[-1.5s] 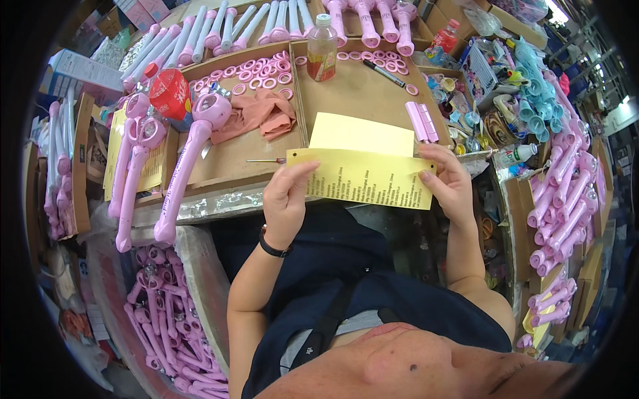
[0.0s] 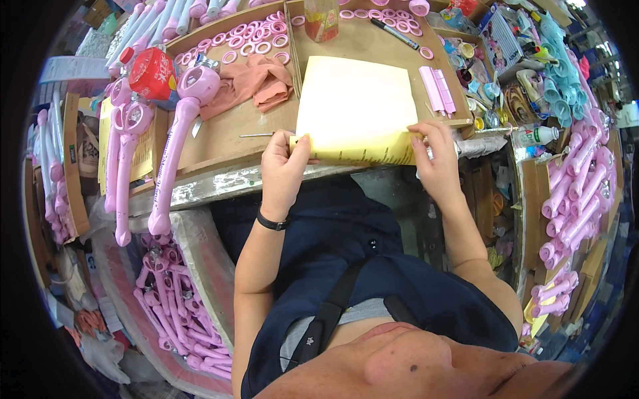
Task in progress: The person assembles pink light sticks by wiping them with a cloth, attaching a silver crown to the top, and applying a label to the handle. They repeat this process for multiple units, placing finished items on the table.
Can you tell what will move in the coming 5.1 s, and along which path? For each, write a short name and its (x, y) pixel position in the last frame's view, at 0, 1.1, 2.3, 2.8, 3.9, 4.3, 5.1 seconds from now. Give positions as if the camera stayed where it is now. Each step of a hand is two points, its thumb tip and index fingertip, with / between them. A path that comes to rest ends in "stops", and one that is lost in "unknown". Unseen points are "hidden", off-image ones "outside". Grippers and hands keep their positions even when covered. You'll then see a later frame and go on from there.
yellow label sheet: (356, 112) (368, 109) (364, 106) (377, 95) (365, 132) (361, 109) (359, 71)
left hand: (306, 135)/(305, 144) (349, 151)/(354, 145) (349, 152)/(344, 145) (314, 135)/(312, 136) (297, 130)/(298, 130) (311, 134)/(305, 134) (368, 121)/(376, 106)
right hand: (406, 145)/(408, 132) (385, 159)/(389, 145) (409, 150)/(412, 145) (415, 127)/(422, 122) (425, 129)/(422, 123) (416, 127)/(424, 125) (393, 73)/(402, 53)

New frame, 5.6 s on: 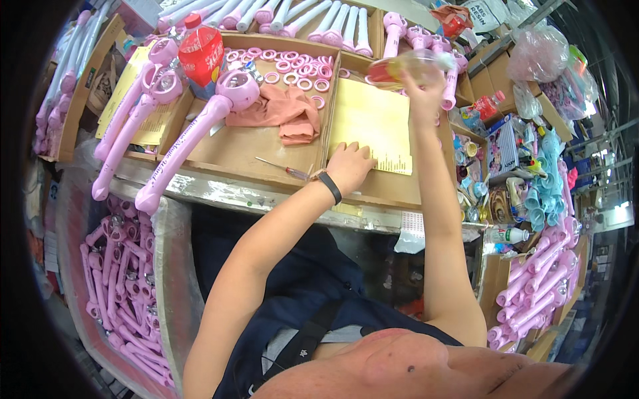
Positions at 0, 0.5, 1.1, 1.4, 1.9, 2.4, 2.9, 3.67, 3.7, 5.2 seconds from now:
yellow label sheet: (371, 125) (372, 122) (376, 114) (384, 113) stops
clear bottle of amber drink with white cap: (407, 69) (432, 164) stops
pink light stick with silver crown: (198, 132) (198, 132) (198, 132) (198, 132) (218, 140) (223, 143) (224, 142) (225, 142) (226, 142) (230, 135)
left hand: (361, 169)/(372, 163) (369, 164)/(381, 156) (418, 371)/(452, 341) (218, 204)/(211, 180) (204, 212)/(189, 186) (216, 212)/(205, 183) (214, 212)/(205, 183) (214, 213)/(205, 183) (214, 213)/(205, 183) (247, 217)/(223, 188)
right hand: (402, 73)/(427, 65) (422, 170)/(453, 158) (352, 138)/(352, 123) (362, 141)/(360, 128) (364, 146)/(362, 134) (364, 147)/(362, 138) (364, 148)/(362, 140) (364, 148)/(365, 140) (364, 147)/(365, 140) (365, 134)/(373, 137)

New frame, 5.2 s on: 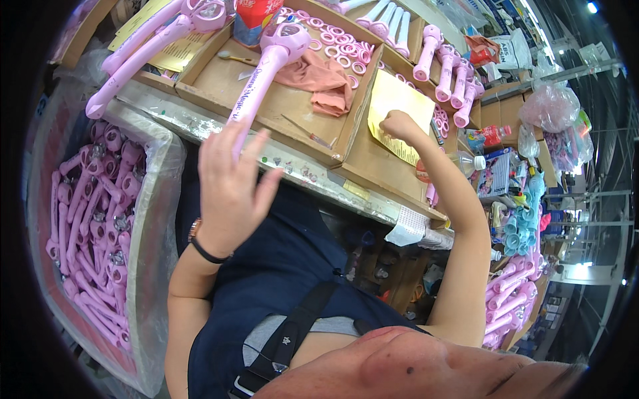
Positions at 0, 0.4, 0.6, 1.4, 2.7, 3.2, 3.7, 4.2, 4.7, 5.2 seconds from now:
pink light stick with silver crown: (260, 85) (255, 89) (255, 89) (255, 89) (263, 87) (197, 126) (204, 184) (207, 186) (211, 188) (213, 186)
small clear printed label: hidden hidden hidden hidden hidden hidden (275, 196) (262, 184) stops
left hand: (275, 171)/(265, 132) (394, 178)/(381, 159) (397, 168)/(381, 155) (385, 168)/(380, 153) (257, 137)/(239, 82) (155, 130)/(161, 83) (162, 218)/(146, 164) unknown
right hand: (382, 125)/(387, 130) (374, 126)/(379, 130) (374, 126)/(376, 131) (376, 123)/(374, 128) (379, 153)/(386, 138) (282, 211)/(322, 155) (297, 181)/(299, 177) (283, 180)/(287, 175) (287, 180)/(290, 173) (280, 176)/(287, 173)

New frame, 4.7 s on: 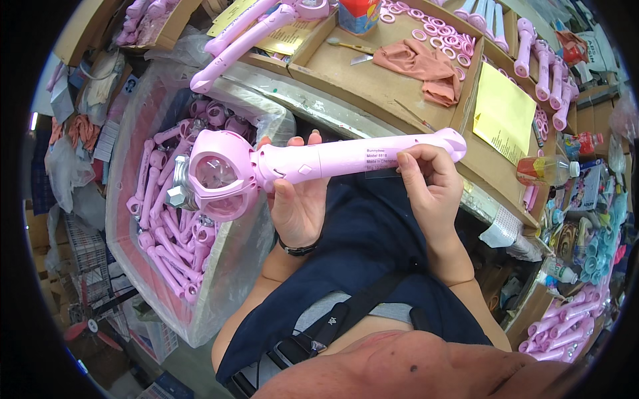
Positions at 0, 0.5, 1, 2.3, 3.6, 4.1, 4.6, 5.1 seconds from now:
pink light stick with silver crown: (324, 161) (326, 159) (294, 157) (337, 104) (352, 145) (359, 145) (340, 132) (500, 25)
small clear printed label: (379, 161) (379, 160) (361, 162) hidden hidden hidden hidden hidden
left hand: (274, 187)/(266, 140) (275, 186)/(267, 138) (259, 183)/(247, 117) (345, 153)/(353, 118) (291, 108)/(295, 82) (296, 106)/(294, 79) (304, 106)/(279, 92) (304, 125)/(296, 109)
right hand: (401, 159)/(404, 153) (395, 155)/(402, 153) (403, 169)/(425, 136) (356, 206)/(360, 186) (368, 235)/(363, 223) (391, 234)/(373, 227) (378, 203)/(388, 179) (483, 102)/(488, 83)

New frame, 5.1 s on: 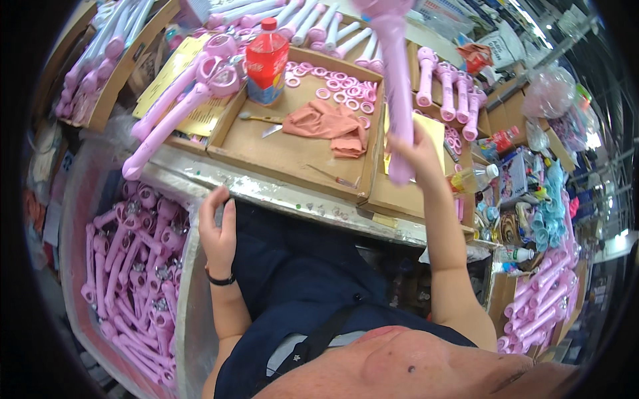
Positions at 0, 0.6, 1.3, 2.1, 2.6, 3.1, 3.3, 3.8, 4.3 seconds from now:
pink light stick with silver crown: (395, 70) (445, 63) (441, 69) stops
pink light stick with silver crown: hidden hidden hidden hidden (143, 351) (144, 259) (274, 200) (294, 200) (298, 189)
salmon orange cloth: (329, 126) (329, 126) (329, 126) (329, 126) (326, 121) (351, 125) (369, 100) (291, 179) (274, 249)
left hand: (230, 205)/(220, 190) (205, 282)/(204, 278) (355, 188)/(360, 158) (119, 325)/(122, 325) (130, 349)/(131, 339) (226, 315)/(194, 285) (281, 284)/(267, 245) (309, 262)/(296, 232) (310, 270)/(307, 246)
right hand: (387, 147)/(390, 127) (436, 83)/(446, 88) (295, 20)/(302, 14) (360, 165)/(354, 157) (306, 132)/(309, 120) (379, 85)/(372, 92) (414, 70)/(403, 71) (321, 177)/(320, 162) (280, 233)/(282, 208)

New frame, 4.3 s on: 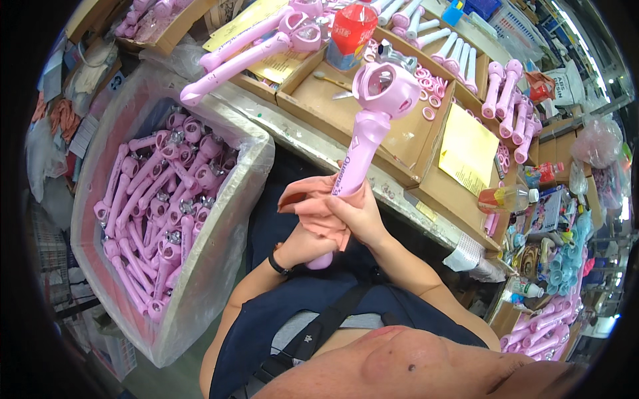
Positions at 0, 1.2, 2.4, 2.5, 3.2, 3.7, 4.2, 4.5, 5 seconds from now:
pink light stick with silver crown: (359, 155) (250, 190) (304, 172) (309, 164) (320, 192) (314, 213) (316, 210) (299, 210) (297, 205)
salmon orange cloth: (318, 206) hidden (326, 165) (299, 192) (346, 195) (365, 207) (364, 201) (326, 240) (326, 215)
left hand: (346, 237)/(350, 212) (194, 193)/(214, 162) (316, 194)/(294, 162) (320, 195)/(299, 158) (334, 213)/(297, 163) (304, 213)/(320, 182) (331, 213)/(307, 166) (273, 183)/(307, 164) (269, 167)/(309, 162)
right hand: (332, 190)/(338, 169) (336, 209)/(340, 192) (350, 141)/(352, 118) (333, 147)/(361, 123) (361, 157)/(339, 137) (388, 166)/(329, 146) (388, 156)/(328, 139) (335, 187)/(318, 167) (371, 183)/(369, 140)

